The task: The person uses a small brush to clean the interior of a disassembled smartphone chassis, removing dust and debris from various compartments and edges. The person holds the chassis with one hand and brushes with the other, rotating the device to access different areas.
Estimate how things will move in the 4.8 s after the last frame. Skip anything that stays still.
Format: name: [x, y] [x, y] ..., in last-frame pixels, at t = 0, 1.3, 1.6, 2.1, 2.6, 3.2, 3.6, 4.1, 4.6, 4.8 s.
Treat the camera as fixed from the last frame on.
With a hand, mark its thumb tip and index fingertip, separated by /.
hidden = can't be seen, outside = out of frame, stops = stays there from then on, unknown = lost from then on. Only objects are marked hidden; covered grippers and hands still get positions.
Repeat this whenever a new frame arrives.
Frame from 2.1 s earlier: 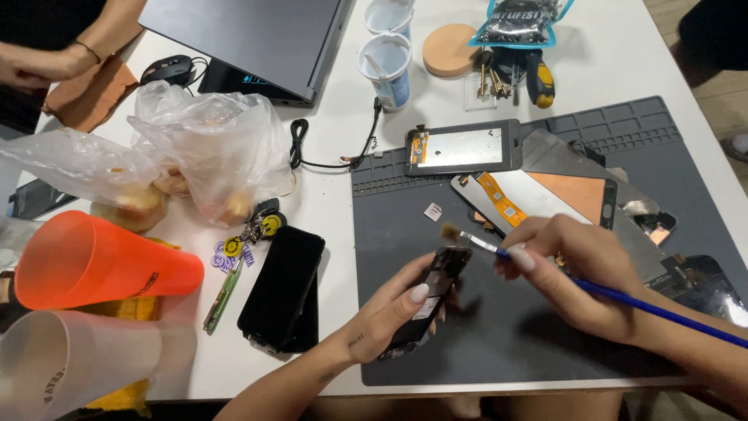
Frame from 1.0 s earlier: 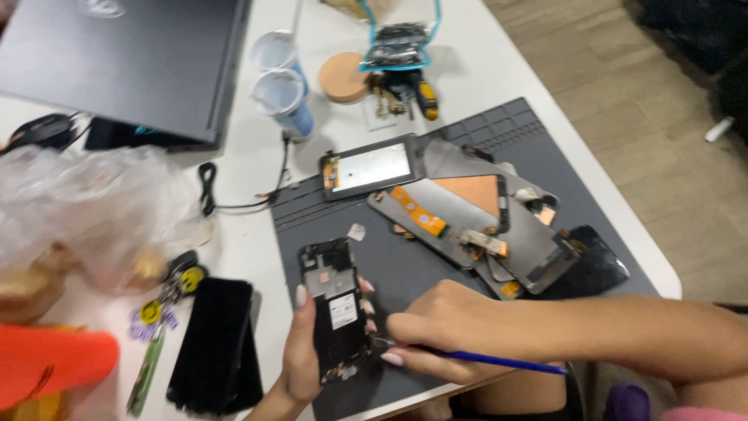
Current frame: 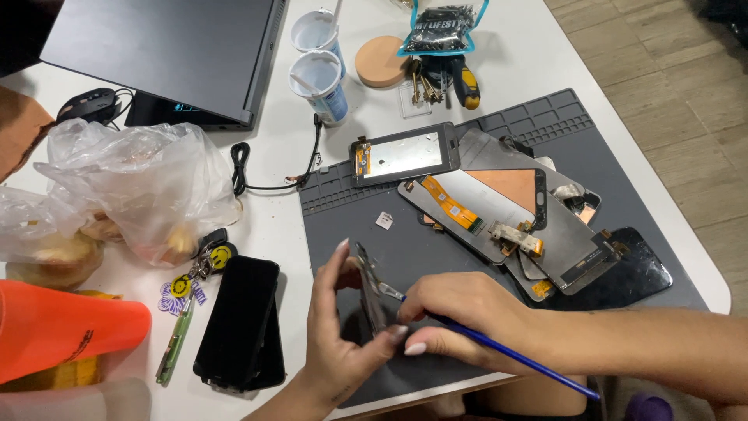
dark smartphone chassis: [373, 298] [381, 295] [374, 286] [382, 289] [379, 286] [382, 277] [376, 276] [353, 263] stops
small blue-handled brush: [482, 339] [514, 262] [536, 260] [515, 309] [502, 309] [488, 289] [509, 283] [518, 254] [480, 240] [489, 230]
tiny brownish phone component: hidden [392, 239] [384, 231] [399, 246] [401, 253] [405, 246] [404, 232] [402, 216] [401, 202] [393, 201]
left hand: [400, 328]/[340, 246] [337, 326]/[412, 303] [341, 318]/[402, 280] [358, 318]/[403, 308] [359, 311]/[402, 305] [366, 306]/[398, 301] [354, 294]/[395, 296] [334, 273]/[377, 265] stops
right hand: [412, 344]/[409, 325] [421, 263]/[427, 276] [493, 236]/[487, 210] [472, 309]/[472, 296] [464, 307]/[471, 300] [460, 295]/[466, 277] [471, 270]/[473, 258] [493, 237]/[492, 234] [425, 225]/[435, 223] [437, 217]/[431, 214]

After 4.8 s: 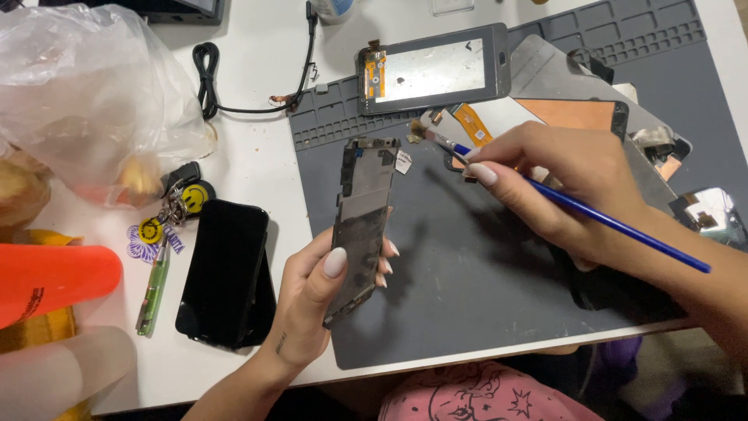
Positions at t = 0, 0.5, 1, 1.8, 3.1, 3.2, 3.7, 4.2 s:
dark smartphone chassis: [361, 228] [381, 234] [395, 244] [393, 253] [379, 251] [377, 252] [370, 250] [369, 248]
small blue-handled brush: [559, 196] [561, 270] [573, 279] [574, 283] [629, 309] [633, 328] [619, 314] [612, 306]
left hand: [344, 253]/[388, 230] [352, 249]/[404, 253] [371, 265]/[414, 269] [362, 272]/[412, 275] [342, 264]/[412, 263] [336, 264]/[414, 250] [326, 262]/[408, 251] [324, 261]/[408, 248]
right hand: [485, 173]/[474, 166] [506, 264]/[506, 244] [517, 256]/[525, 238] [516, 263]/[511, 263] [570, 273]/[558, 270] [546, 267]/[585, 287] [567, 282]/[552, 280] [561, 274]/[558, 271]

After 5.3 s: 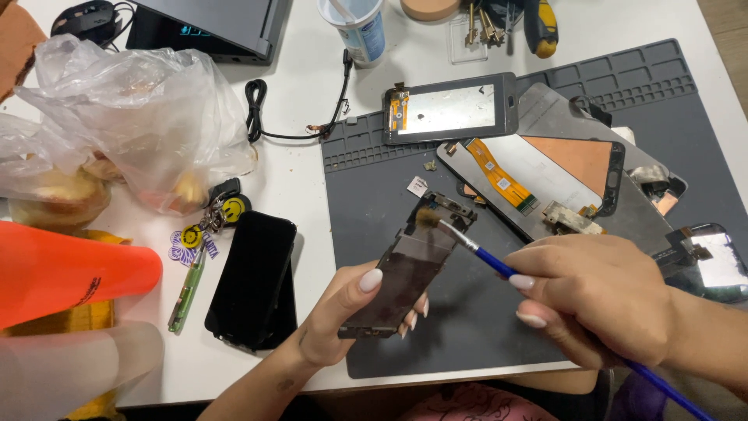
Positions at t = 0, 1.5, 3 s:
small blue-handled brush: [567, 316] [556, 319] [592, 308]
right hand: [527, 308]/[518, 289] [517, 311]/[515, 301] [541, 277]/[544, 280]

